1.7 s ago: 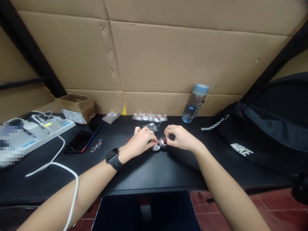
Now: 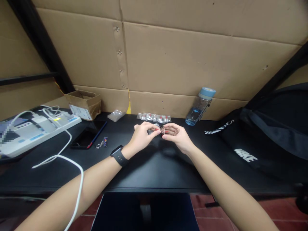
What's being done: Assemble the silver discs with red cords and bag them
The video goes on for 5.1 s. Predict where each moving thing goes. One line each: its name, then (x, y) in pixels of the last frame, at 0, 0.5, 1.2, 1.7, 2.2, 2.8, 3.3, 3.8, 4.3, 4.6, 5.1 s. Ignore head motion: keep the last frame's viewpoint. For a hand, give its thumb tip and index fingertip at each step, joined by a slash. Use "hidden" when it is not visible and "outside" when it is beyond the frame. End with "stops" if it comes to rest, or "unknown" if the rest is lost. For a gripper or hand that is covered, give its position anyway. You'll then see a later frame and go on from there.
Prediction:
silver disc with red cord: (163, 131) (164, 132) (172, 138) (169, 139) (163, 137) (161, 135) (161, 135) (161, 135) (164, 136) (162, 136) (159, 135)
silver disc with red cord: (161, 131) (163, 132) (171, 138) (168, 140) (162, 138) (160, 135) (160, 135) (161, 135) (163, 137) (162, 137) (159, 135)
small clear plastic bag: (154, 130) (156, 129) (159, 132) (158, 131) (158, 132) (158, 133) (164, 134) (160, 134) (163, 135) (162, 136) (159, 135)
left hand: (160, 131)/(160, 131) (156, 133)/(156, 127) (161, 149)/(165, 142) (162, 151)/(166, 143) (163, 151)/(166, 144) (162, 153)/(167, 146) (159, 147)/(165, 136) (155, 134)/(157, 126) (162, 143)/(163, 138) (158, 139)/(159, 138) (154, 132)/(157, 131)
right hand: (164, 138)/(164, 127) (164, 139)/(163, 127) (170, 143)/(170, 137) (169, 142)/(166, 138) (164, 139)/(163, 138) (162, 135)/(165, 135) (170, 132)/(167, 132) (165, 136)/(165, 137) (164, 134)/(165, 132) (168, 140)/(160, 134) (163, 135)/(162, 129)

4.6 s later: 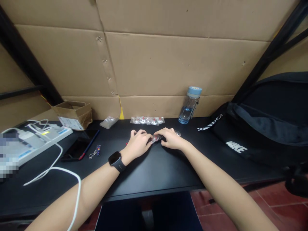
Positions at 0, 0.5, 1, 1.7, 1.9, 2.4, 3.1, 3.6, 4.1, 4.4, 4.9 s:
silver disc with red cord: (155, 138) (151, 137) (149, 122) (128, 120) stops
silver disc with red cord: (155, 139) (151, 137) (149, 122) (128, 121) stops
small clear plastic bag: (155, 138) (151, 137) (148, 122) (128, 120) stops
small clear plastic bag: (109, 122) (109, 122) (109, 122) (109, 122) (109, 122) (109, 122) (110, 122) (104, 114) (149, 130) stops
small clear plastic bag: hidden hidden hidden hidden hidden hidden hidden (104, 114) (150, 130) (152, 129) (153, 131)
left hand: (152, 141)/(153, 140) (147, 134)/(150, 133) (139, 130)/(139, 123) (134, 133)/(135, 136) (134, 133)/(135, 136) (112, 120)/(112, 120) (110, 124)/(108, 124) (96, 111)/(97, 113) (146, 128)/(146, 130) (147, 130)/(145, 132) (146, 127)/(145, 129)
right hand: (162, 141)/(154, 136) (156, 136)/(155, 131) (152, 124)/(152, 119) (133, 120)/(132, 115) (132, 120)/(133, 116) (135, 122)/(128, 122) (171, 125)/(169, 121) (173, 128)/(172, 124) (174, 136)/(170, 130) (163, 133)/(162, 126) (159, 134)/(160, 136)

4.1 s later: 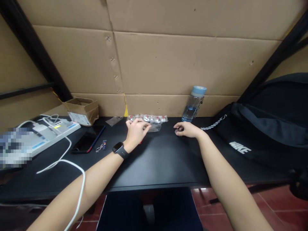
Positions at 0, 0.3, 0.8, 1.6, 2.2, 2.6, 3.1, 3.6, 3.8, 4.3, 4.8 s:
small clear plastic bag: (154, 128) (156, 127) (157, 129) (178, 119) (176, 120) stops
silver disc: (179, 132) (179, 132) (179, 132) (179, 132) (179, 132) (178, 132) (179, 132) (168, 127) (158, 128) (153, 130) (154, 129)
short red cord: hidden hidden hidden hidden hidden (140, 138) (145, 134) (149, 130) (151, 129) (152, 129) (154, 127)
left hand: (150, 126)/(150, 128) (152, 128)/(149, 130) (151, 125)/(150, 126) (157, 138)/(159, 130) (142, 141)/(141, 139) (143, 142)/(142, 139) (144, 141)/(140, 143) (150, 131)/(151, 130) (151, 129)/(152, 128) stops
right hand: (177, 134)/(174, 129) (167, 131)/(166, 125) (163, 132)/(163, 133) (182, 121)/(182, 121) (176, 126)/(179, 120) (179, 136)/(179, 130) (181, 137)/(178, 130) (170, 133)/(168, 125) (159, 135)/(159, 124) (153, 137)/(155, 124) (154, 137)/(157, 128)

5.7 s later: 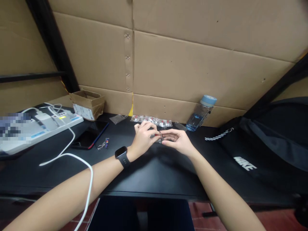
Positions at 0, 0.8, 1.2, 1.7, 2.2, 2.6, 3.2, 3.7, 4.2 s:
right hand: (163, 144)/(161, 133) (162, 141)/(163, 130) (161, 140)/(163, 131) (162, 140)/(164, 132) (162, 140)/(165, 132) (161, 141)/(164, 133) (167, 137)/(161, 139) (164, 138)/(164, 143) (164, 139)/(164, 142)

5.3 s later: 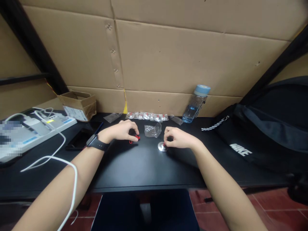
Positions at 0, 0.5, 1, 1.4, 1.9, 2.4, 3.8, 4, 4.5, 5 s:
silver disc: hidden (181, 134) (181, 133) (178, 128) (159, 125) (156, 126) (155, 130) (153, 130) (163, 130) (166, 133)
short red cord: hidden (130, 139) (130, 134) (142, 125) (153, 127) (154, 127) hidden (154, 131) (167, 129) (169, 130)
left hand: (137, 141)/(137, 136) (127, 141)/(130, 137) (129, 133)/(127, 134) (142, 125)/(142, 123) (151, 126)/(151, 127) (154, 128)/(153, 128) (153, 130)/(153, 131) (156, 134)/(156, 127) (158, 140)/(160, 137) (161, 141)/(159, 142)
right hand: (166, 144)/(166, 145) (184, 140)/(181, 131) (183, 138)/(179, 131) (180, 134)/(176, 125) (159, 134)/(159, 120) (156, 135)/(156, 122) (157, 132)/(157, 135) (157, 132)/(157, 135) (170, 127)/(171, 130) (171, 128)/(172, 131)

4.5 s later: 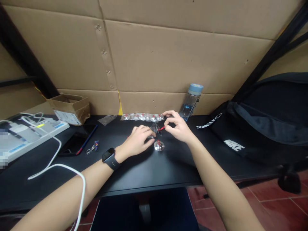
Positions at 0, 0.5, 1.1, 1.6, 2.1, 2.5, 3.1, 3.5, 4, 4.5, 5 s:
small clear plastic bag: (154, 128) (154, 128) (154, 128) (154, 128) (154, 128) (151, 129) (151, 132) (149, 131) (148, 131) (154, 135) (153, 133)
silver disc: (159, 146) (158, 144) (152, 130) (151, 127) (153, 126) (165, 125) (165, 134) (159, 136) (155, 133) stops
silver disc: (158, 130) (162, 132) (155, 129) (153, 127) (155, 125) (166, 125) (166, 134) (160, 136) (156, 132) stops
short red cord: (159, 143) (156, 142) (149, 129) (151, 128) (152, 128) (164, 124) hidden hidden hidden hidden hidden
short red cord: (162, 128) (165, 130) (159, 129) (155, 128) (157, 129) (169, 125) (164, 133) (162, 135) hidden hidden hidden
left hand: (154, 140)/(156, 137) (157, 141)/(155, 142) (149, 128)/(149, 128) (149, 127)/(149, 127) (151, 128)/(151, 125) (158, 142)/(159, 133) (159, 146)/(163, 141) (157, 146)/(162, 141) (155, 147)/(161, 145) (150, 140)/(152, 134) (147, 132)/(147, 138)
right hand: (165, 126)/(166, 129) (166, 128)/(167, 131) (160, 125)/(159, 128) (155, 126)/(155, 125) (155, 128)/(157, 121) (167, 131)/(162, 125) (165, 139)/(161, 136) (163, 139)/(158, 137) (155, 134)/(158, 130) (163, 137)/(158, 132) (160, 129)/(161, 133)

